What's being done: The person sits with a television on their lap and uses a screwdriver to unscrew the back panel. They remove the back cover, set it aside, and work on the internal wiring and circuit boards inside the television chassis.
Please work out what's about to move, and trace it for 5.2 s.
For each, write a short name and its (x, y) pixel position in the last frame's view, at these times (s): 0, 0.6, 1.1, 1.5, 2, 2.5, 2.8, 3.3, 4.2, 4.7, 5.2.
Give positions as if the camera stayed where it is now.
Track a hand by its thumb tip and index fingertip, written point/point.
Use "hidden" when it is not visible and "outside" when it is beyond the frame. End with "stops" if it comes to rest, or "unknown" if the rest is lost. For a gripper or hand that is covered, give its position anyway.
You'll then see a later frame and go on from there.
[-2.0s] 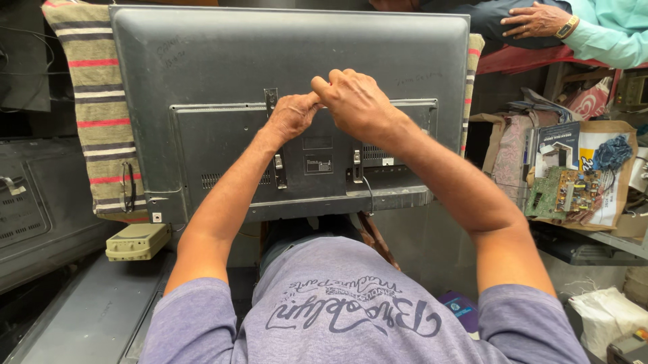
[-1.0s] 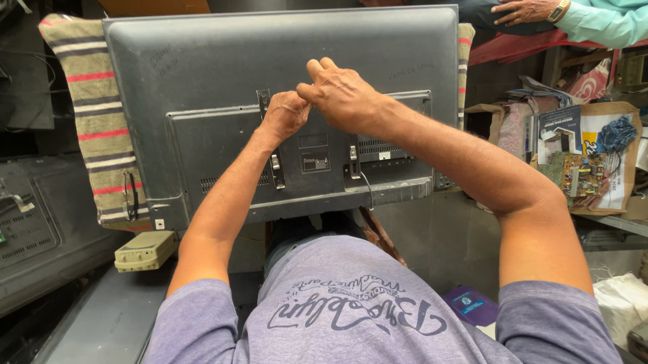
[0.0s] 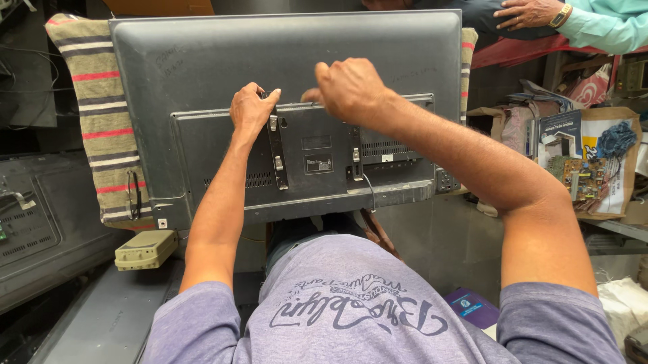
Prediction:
orange-handled screwdriver: (317, 96) (322, 98) (370, 83) (391, 89) (387, 95) (378, 93) (375, 94) (376, 95) (401, 86) (430, 91) (463, 88)
left hand: (279, 92)/(261, 95) (280, 86)/(266, 81) (363, 93)/(359, 93) (379, 97)/(379, 99) (373, 102)/(375, 103) (377, 97)/(370, 101) (372, 97)/(368, 101) (373, 97)/(365, 100) (365, 102)/(365, 87) (388, 104)/(383, 106) (390, 85)/(393, 94)
right hand: (312, 103)/(330, 88) (336, 96)/(326, 90) (372, 83)/(383, 73) (394, 89)/(406, 82) (384, 97)/(404, 96) (391, 98)/(392, 89) (384, 103)/(390, 89) (389, 99)/(385, 87) (415, 86)/(411, 76) (460, 87)/(463, 81) (470, 81)/(480, 82)

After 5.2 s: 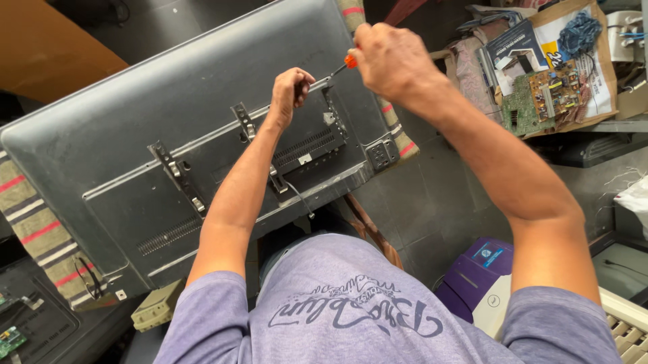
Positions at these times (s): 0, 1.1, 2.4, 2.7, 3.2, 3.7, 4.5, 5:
orange-handled screwdriver: (349, 62) (334, 70) (328, 71) (330, 73) (329, 69) (327, 70) (326, 66) (344, 68)
left hand: (304, 77)/(313, 84) (332, 76)/(332, 76) (333, 71)/(327, 78) (333, 74)/(332, 78) (332, 73)/(329, 76) (329, 71)/(327, 75) (331, 70)/(333, 71) (309, 64)/(313, 69)
right hand: (351, 52)/(364, 48) (328, 54)/(358, 65) (331, 70)/(341, 54) (335, 72)/(338, 55) (339, 71)/(335, 59) (338, 68)/(335, 57) (333, 74)/(332, 54) (343, 63)/(353, 56)

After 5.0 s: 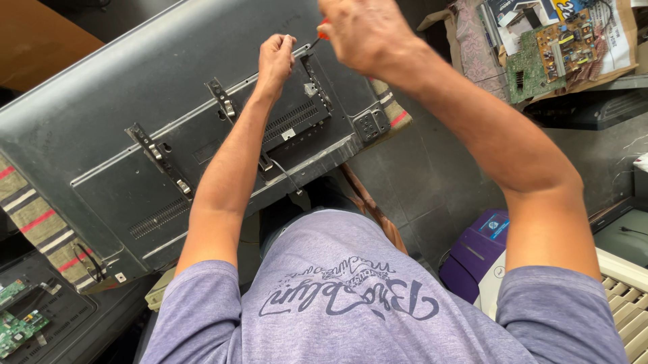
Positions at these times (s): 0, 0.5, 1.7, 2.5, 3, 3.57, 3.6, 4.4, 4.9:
orange-handled screwdriver: (322, 32) (359, 58) (359, 106) (353, 112) (362, 101) (364, 103) (364, 103) (395, 107) (369, 79)
left hand: (293, 33)/(299, 39) (323, 74)/(329, 76) (349, 112)/(353, 110) (357, 116)/(351, 112) (328, 117)/(324, 107) (329, 111)/(326, 110) (329, 112)/(327, 109) (336, 103)/(333, 103) (307, 98)/(313, 112)
right hand: (321, 27)/(331, 19) (365, 46)/(382, 42) (360, 98)/(376, 99) (359, 118)/(358, 105) (346, 99)/(355, 91) (351, 106)/(349, 95) (350, 107)/(349, 96) (370, 108)/(368, 101) (339, 91)/(336, 86)

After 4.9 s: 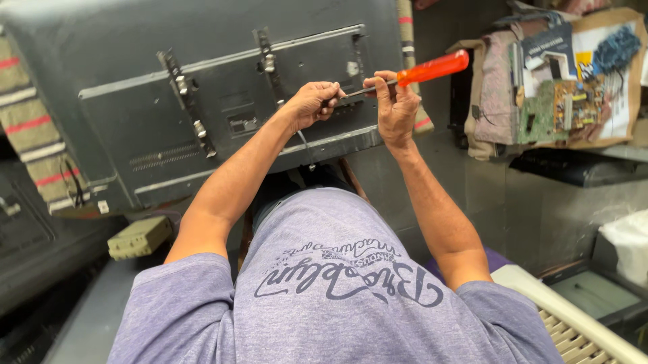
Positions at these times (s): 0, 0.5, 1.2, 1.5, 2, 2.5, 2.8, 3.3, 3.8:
orange-handled screwdriver: (405, 78) (379, 53) (381, 52) (379, 50) (384, 50) (395, 34) (404, 30) (410, 31) (429, 42)
dark grey television back cover: (229, 119) (229, 119) (229, 119) (229, 119) (229, 119) (245, 113) stops
left hand: (338, 81)/(339, 97) (313, 92)/(316, 108) (170, 97)/(181, 94) (187, 64)/(188, 78) (100, 62)/(105, 87) (107, 120)/(123, 136) (102, 111)/(128, 127) (123, 107)/(141, 137) (103, 131)/(113, 159)
right hand: (377, 79)/(374, 74) (353, 64)/(348, 60) (375, 56)/(377, 69) (374, 55)/(377, 68) (375, 48)/(378, 57) (385, 33)/(392, 46) (393, 29)/(399, 43) (400, 27)/(406, 44) (420, 41)/(419, 56)

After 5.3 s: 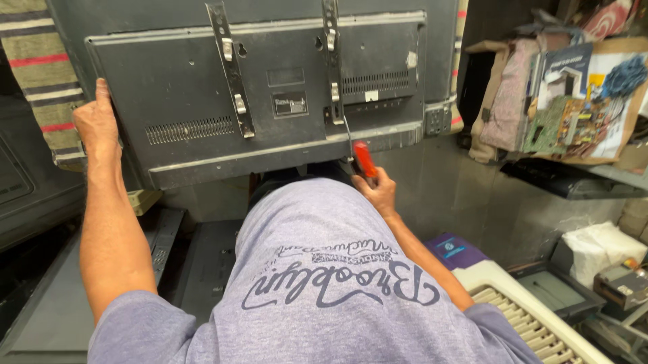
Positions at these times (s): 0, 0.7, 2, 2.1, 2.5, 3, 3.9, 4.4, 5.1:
orange-handled screwdriver: (371, 174) (400, 111) (468, 88) (475, 92) (473, 123) (491, 113) (479, 139) (471, 141) (467, 139)
dark grey television back cover: (268, 99) (266, 94) (274, 127) (280, 139) (276, 170) (274, 171) (264, 187) (262, 194) (269, 189)
grey power cord: (348, 136) (381, 103) (348, 122) stops
left hand: (102, 72)/(111, 116) (91, 71)/(105, 114) (85, 142)/(115, 164) (76, 158)/(111, 173) (70, 189)/(93, 196) (87, 200)/(23, 206) (32, 201)/(63, 192) (72, 191)/(67, 202) (212, 57)/(204, 63)
right hand: (357, 172)/(366, 169) (387, 114)/(389, 119) (467, 76)/(453, 77) (470, 87)/(456, 84) (452, 120)/(451, 118) (478, 117)/(470, 112) (473, 136)/(456, 142) (465, 137)/(451, 141) (461, 134)/(449, 136)

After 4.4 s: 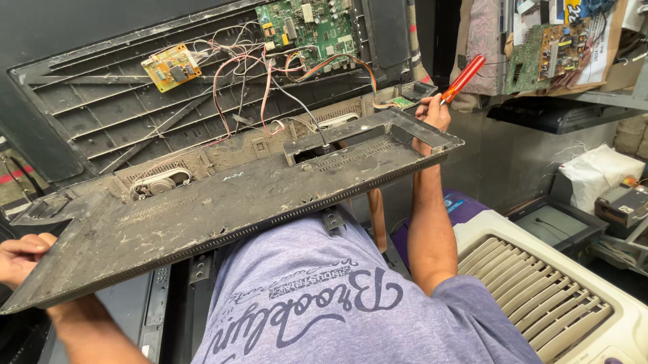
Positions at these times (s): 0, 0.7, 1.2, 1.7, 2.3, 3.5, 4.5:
orange-handled screwdriver: (448, 97) (443, 96) (442, 95) (442, 94) (442, 93) (461, 66) outside
dark grey television back cover: (243, 196) (247, 193) (255, 186) (253, 186) (253, 185) (248, 177) (248, 177)
pink wire with white connector: (266, 94) (266, 94) (266, 94) (268, 86) (267, 88) (270, 92) (277, 80)
left hand: (39, 241)/(39, 252) (142, 68)/(138, 76) (255, 28)/(251, 38) (276, 46)/(271, 50) (273, 44)/(266, 53) (249, 84)/(241, 84) (134, 132)/(129, 143)
right hand: (441, 94)/(426, 100) (436, 92)/(424, 96) (435, 91)/(422, 95) (435, 91)/(421, 95) (435, 91)/(421, 95) (449, 73)/(444, 76) outside

